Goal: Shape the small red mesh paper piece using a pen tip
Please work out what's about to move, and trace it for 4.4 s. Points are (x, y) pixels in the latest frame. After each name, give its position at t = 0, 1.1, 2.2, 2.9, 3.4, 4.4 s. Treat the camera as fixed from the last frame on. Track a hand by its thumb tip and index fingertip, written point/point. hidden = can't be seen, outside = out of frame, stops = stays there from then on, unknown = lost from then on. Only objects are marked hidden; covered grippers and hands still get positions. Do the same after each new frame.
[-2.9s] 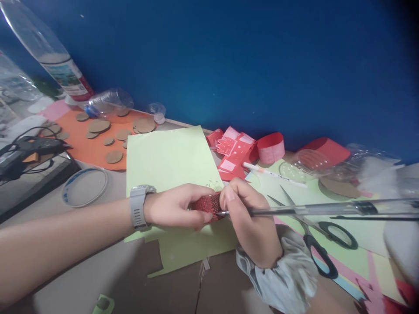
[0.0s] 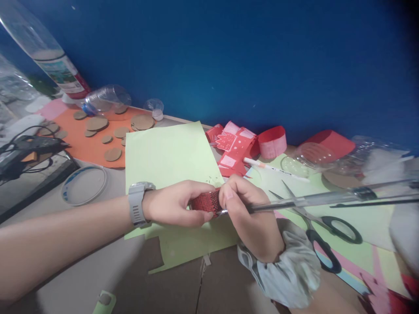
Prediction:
clear pen with black grip: (318, 201) (322, 197) (327, 201) (325, 198) (323, 201) (318, 204)

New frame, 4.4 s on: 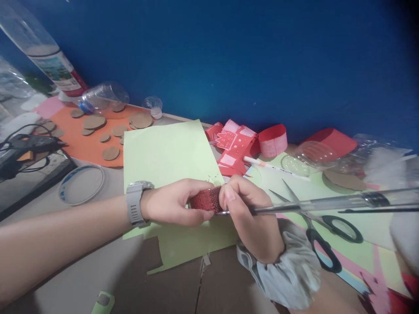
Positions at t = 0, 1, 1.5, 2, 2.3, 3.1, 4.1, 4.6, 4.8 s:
clear pen with black grip: (319, 204) (319, 203) (319, 202) (317, 202) (318, 202) (317, 205) (358, 222) (329, 210) (320, 204)
left hand: (209, 221)/(209, 215) (211, 220)/(208, 213) (210, 220)/(209, 213) (210, 220)/(209, 214) (209, 220)/(209, 214) (210, 220)/(209, 212) (213, 216)/(216, 214) (213, 208)/(217, 211) (215, 208)/(218, 210)
right hand: (225, 189)/(231, 208) (225, 189)/(230, 209) (224, 189)/(229, 208) (225, 190)/(231, 209) (225, 189)/(231, 208) (226, 189)/(231, 209) (254, 171)/(250, 194) (240, 174)/(236, 197) (238, 171)/(236, 196)

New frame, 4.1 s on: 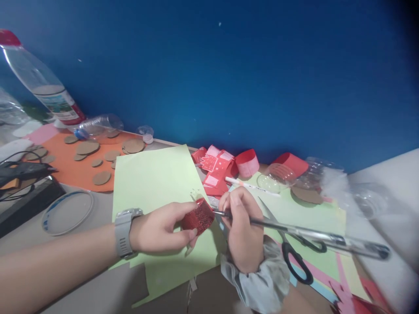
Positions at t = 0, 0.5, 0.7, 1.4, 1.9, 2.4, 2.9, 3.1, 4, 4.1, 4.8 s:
small red mesh-patterned paper piece: (198, 217) (196, 214) (195, 214) (194, 222) (197, 224) (197, 227) (197, 228) stops
clear pen with black grip: (301, 232) (282, 223) (276, 219) (273, 219) (280, 221) (284, 225) (283, 221) (287, 224) (278, 225) stops
left hand: (198, 235)/(201, 234) (197, 228)/(201, 231) (199, 228)/(202, 229) (196, 241)/(193, 238) (201, 219)/(195, 226) (202, 225)/(199, 232) (200, 222)/(199, 233) (201, 222)/(197, 234) (199, 224)/(195, 234) stops
right hand: (230, 192)/(228, 213) (218, 195)/(216, 216) (217, 192)/(216, 215) (212, 198)/(213, 220) (216, 193)/(216, 217) (214, 199)/(215, 220) (213, 198)/(214, 218) (213, 200)/(214, 220) stops

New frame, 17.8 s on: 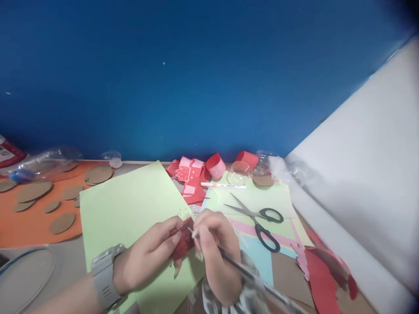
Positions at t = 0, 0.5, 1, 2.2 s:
small red mesh-patterned paper piece: (184, 239) (185, 237) (190, 242) (201, 262)
clear pen with black grip: hidden hidden outside (286, 304)
left hand: (185, 230)/(182, 250) (184, 230)/(183, 247) (188, 244)/(192, 260) (195, 261)/(201, 271)

